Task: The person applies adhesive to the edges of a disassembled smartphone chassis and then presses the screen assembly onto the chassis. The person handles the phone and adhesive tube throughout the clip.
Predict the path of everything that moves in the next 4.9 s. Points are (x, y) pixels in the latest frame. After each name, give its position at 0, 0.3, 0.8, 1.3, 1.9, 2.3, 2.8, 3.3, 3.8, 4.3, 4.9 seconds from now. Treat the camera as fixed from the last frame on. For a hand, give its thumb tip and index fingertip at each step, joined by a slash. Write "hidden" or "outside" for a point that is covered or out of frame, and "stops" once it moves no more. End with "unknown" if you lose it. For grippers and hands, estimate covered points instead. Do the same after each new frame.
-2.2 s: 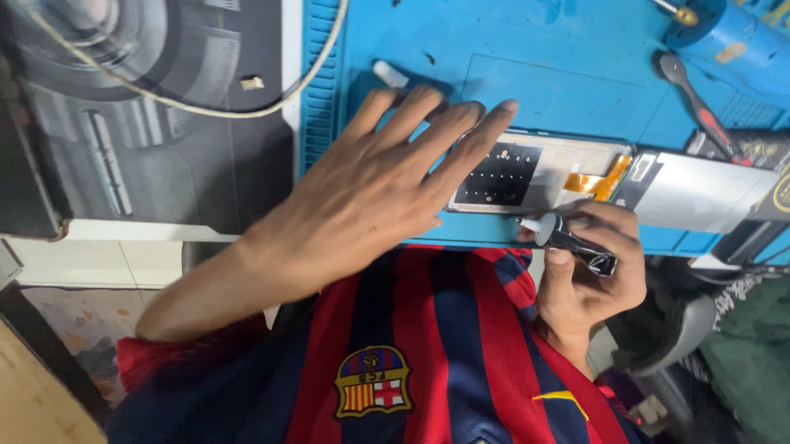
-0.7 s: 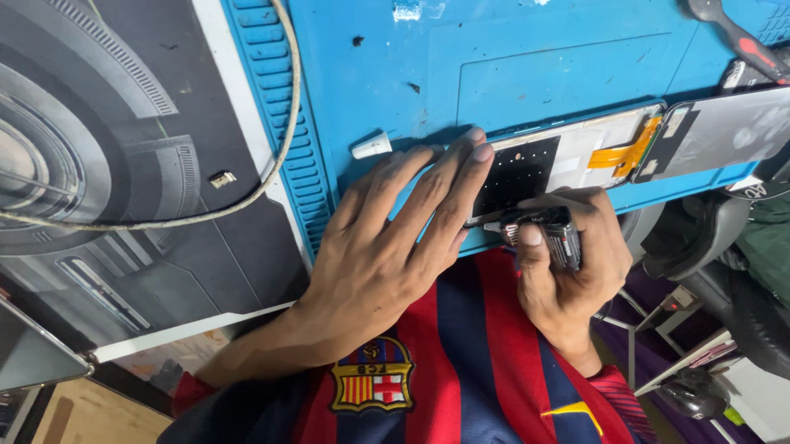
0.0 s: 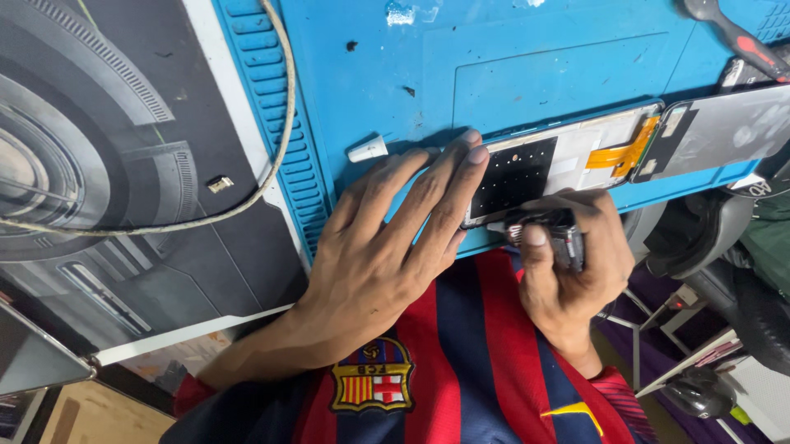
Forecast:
black adhesive tube: (548, 233) (542, 232) (554, 227) (561, 228) (555, 226) (558, 227) (557, 225) (571, 219) (574, 216) (554, 220) (584, 214)
right hand: (526, 218)/(542, 205) (523, 217)/(540, 208) (535, 214)/(548, 207) (538, 213)/(552, 206) (539, 212)/(552, 205) (543, 212)/(557, 201) (544, 209)/(556, 200) (555, 204)/(565, 197) (561, 199)/(567, 196) (544, 206)/(556, 199) (569, 198)/(572, 195)

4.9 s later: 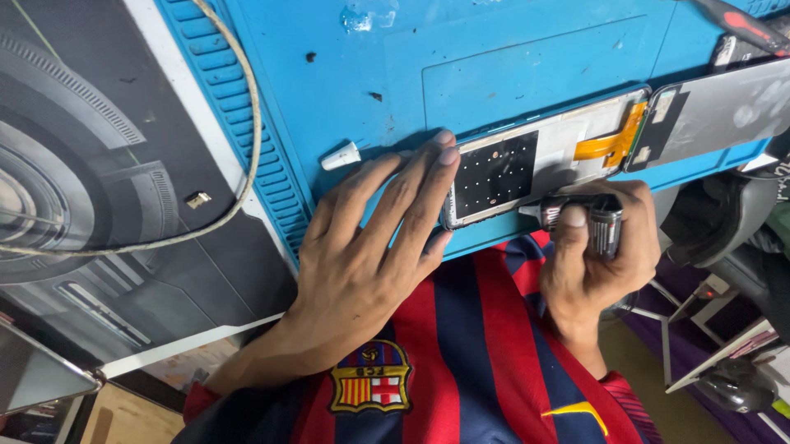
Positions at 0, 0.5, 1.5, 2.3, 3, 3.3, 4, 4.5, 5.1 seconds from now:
black adhesive tube: (584, 217) (596, 216) (589, 213) (597, 209) (589, 211) (596, 211) (615, 208) (600, 209) (615, 205)
right hand: (566, 201)/(573, 196) (579, 199)/(586, 193) (579, 199)/(583, 192) (586, 193)/(589, 188) (587, 197)/(587, 192) (591, 195)/(592, 193) (608, 190)/(604, 188) (595, 193)/(595, 190) (606, 188)/(603, 187)

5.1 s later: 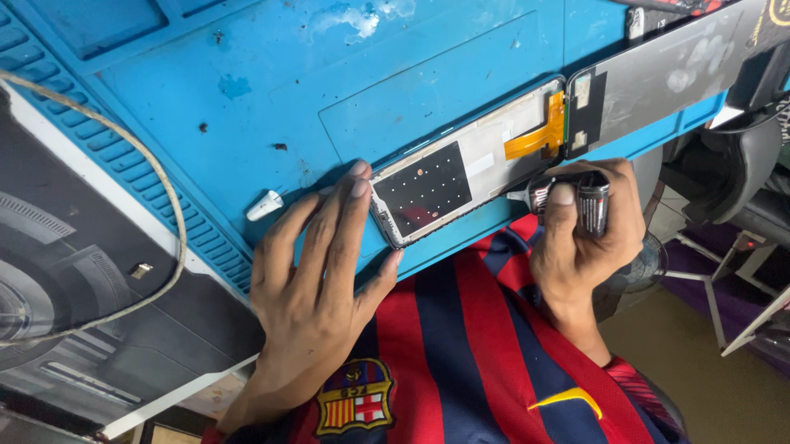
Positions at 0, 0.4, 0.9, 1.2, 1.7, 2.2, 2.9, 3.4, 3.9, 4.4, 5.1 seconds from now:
black adhesive tube: (573, 196) (575, 194) (571, 198) (572, 199) (587, 194) (586, 196) (591, 194) (590, 191) (596, 192) (581, 193) (594, 191)
right hand: (558, 181)/(560, 176) (565, 177)/(566, 175) (563, 182)/(566, 179) (570, 184)/(568, 181) (576, 178)/(576, 176) (578, 181)/(578, 178) (585, 178)/(582, 176) (581, 180)/(581, 177) (588, 180)/(583, 179) (578, 181)/(576, 178) (585, 177)/(584, 172)

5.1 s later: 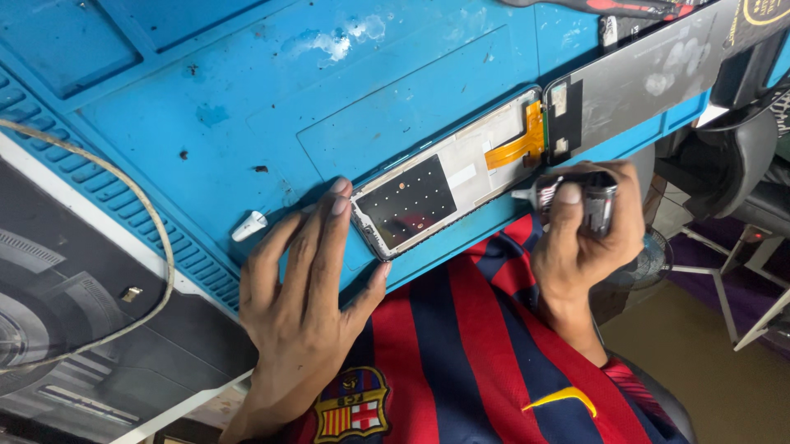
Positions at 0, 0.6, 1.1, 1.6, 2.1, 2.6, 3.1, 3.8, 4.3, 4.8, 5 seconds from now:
black adhesive tube: (580, 195) (594, 186) (589, 188) (603, 182) (593, 185) (606, 177) (608, 180) (617, 175) (615, 174) (653, 187) (554, 220)
left hand: (385, 258)/(339, 200) (385, 259)/(340, 201) (385, 258)/(338, 199) (385, 258)/(339, 200) (382, 257)/(336, 198) (383, 256)/(335, 199) (382, 257)/(334, 198) (383, 257)/(334, 199) (384, 256)/(335, 197) (379, 260)/(330, 200) (383, 262)/(322, 198)
right hand: (570, 182)/(571, 176) (582, 174)/(580, 172) (587, 171)/(584, 169) (593, 171)/(588, 170) (590, 172)/(588, 168) (600, 164)/(593, 165) (602, 165)/(594, 168) (613, 160)/(604, 167) (607, 163)/(601, 165) (660, 196)/(638, 169) (528, 232)/(550, 190)

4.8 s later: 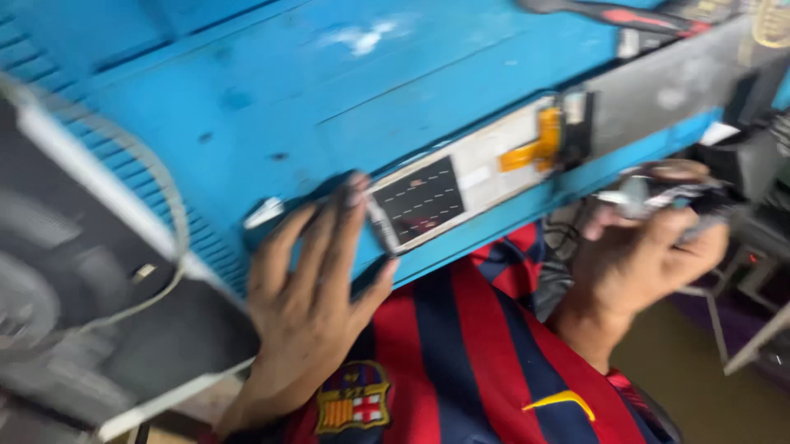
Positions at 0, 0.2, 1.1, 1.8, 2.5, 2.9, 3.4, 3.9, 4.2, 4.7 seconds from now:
black adhesive tube: (669, 200) (576, 224) (422, 223) (407, 227) (408, 223) (412, 217) stops
left hand: (395, 258)/(355, 193) (399, 260)/(350, 189) (390, 265)/(339, 198) (392, 262)/(338, 197) (390, 262)/(339, 196) (391, 261)/(341, 195) (390, 262)/(339, 196) (392, 263)/(341, 197) stops
right hand: (676, 208)/(654, 182) (551, 233)/(572, 195) (404, 218)/(410, 191) (391, 225)/(396, 195) (394, 221)/(395, 192) (396, 217)/(400, 190) (394, 213)/(400, 190) (398, 214)/(404, 188) (408, 216)/(408, 193) (396, 215)/(406, 186)

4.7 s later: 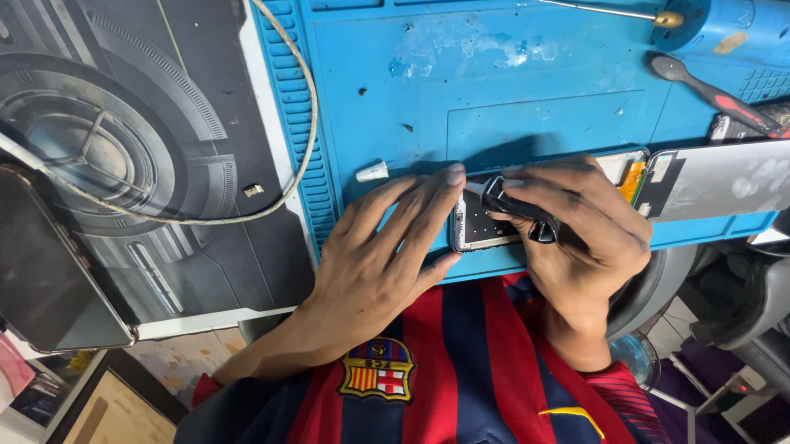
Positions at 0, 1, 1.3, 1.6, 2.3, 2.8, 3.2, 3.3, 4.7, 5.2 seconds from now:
right hand: (494, 203)/(516, 177) (504, 204)/(525, 181) (501, 207)/(532, 185) (491, 210)/(525, 196) (488, 211)/(522, 198) (495, 208)/(527, 195) (495, 210)/(526, 196) (495, 210)/(526, 197) (509, 205)/(541, 193) (509, 205)/(541, 195)

